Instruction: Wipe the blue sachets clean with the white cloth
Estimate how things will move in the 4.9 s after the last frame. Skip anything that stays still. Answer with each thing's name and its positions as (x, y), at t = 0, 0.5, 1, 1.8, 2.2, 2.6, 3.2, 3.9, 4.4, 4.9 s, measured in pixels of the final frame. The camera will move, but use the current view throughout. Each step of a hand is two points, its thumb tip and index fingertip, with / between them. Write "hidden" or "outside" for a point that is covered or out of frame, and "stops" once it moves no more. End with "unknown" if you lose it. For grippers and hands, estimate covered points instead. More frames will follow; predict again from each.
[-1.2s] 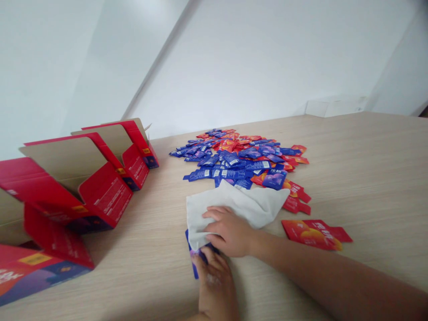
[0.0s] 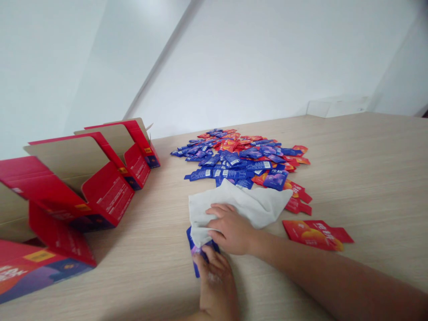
white cloth: (239, 205) (233, 208) (235, 208) (235, 206) (232, 209) (236, 208) (232, 210) stops
right hand: (210, 234)/(208, 233) (208, 241)/(208, 239) (209, 240)/(208, 239) (209, 236)/(209, 236) (208, 243)/(207, 242) (209, 240)/(210, 240) (209, 244)/(209, 243) stops

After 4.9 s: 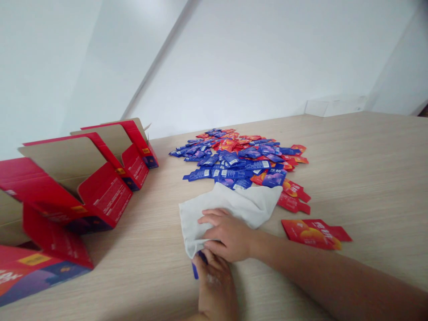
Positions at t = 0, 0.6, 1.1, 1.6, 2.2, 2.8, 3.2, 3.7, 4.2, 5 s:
right hand: (207, 246)/(206, 245) (207, 246)/(206, 244) (207, 242)/(208, 241) (208, 236)/(209, 237) (208, 236)/(210, 237) (208, 235)/(209, 236) (207, 238)/(208, 238) (206, 244)/(209, 243) (207, 246)/(208, 245) (206, 238)/(207, 239)

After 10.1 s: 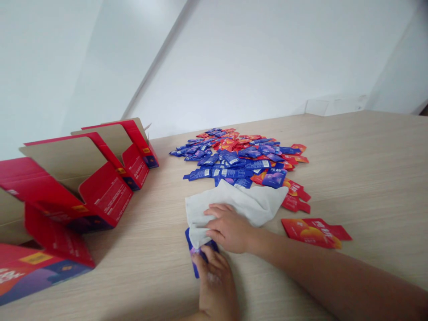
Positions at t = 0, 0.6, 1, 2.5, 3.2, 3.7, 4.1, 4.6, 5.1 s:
right hand: (207, 234)/(207, 235) (208, 232)/(208, 233) (207, 240)/(205, 241) (208, 233)/(207, 234) (208, 243)/(205, 241) (207, 240)/(203, 238) (208, 236)/(207, 236) (207, 240)/(208, 242) (207, 245)/(208, 245)

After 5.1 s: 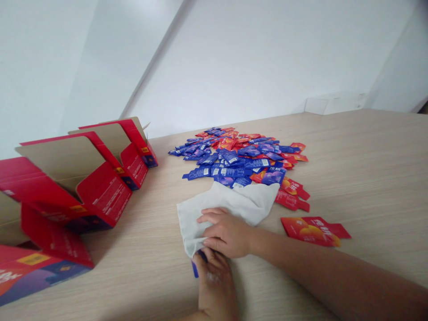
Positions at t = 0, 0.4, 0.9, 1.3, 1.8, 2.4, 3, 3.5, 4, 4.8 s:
right hand: (205, 244)/(207, 244) (206, 238)/(207, 239) (206, 238)/(207, 239) (205, 235)/(206, 236) (206, 236)/(206, 236) (206, 240)/(207, 241) (205, 240)/(207, 240) (205, 243)/(207, 244) (206, 245)/(209, 246) (207, 241)/(207, 242)

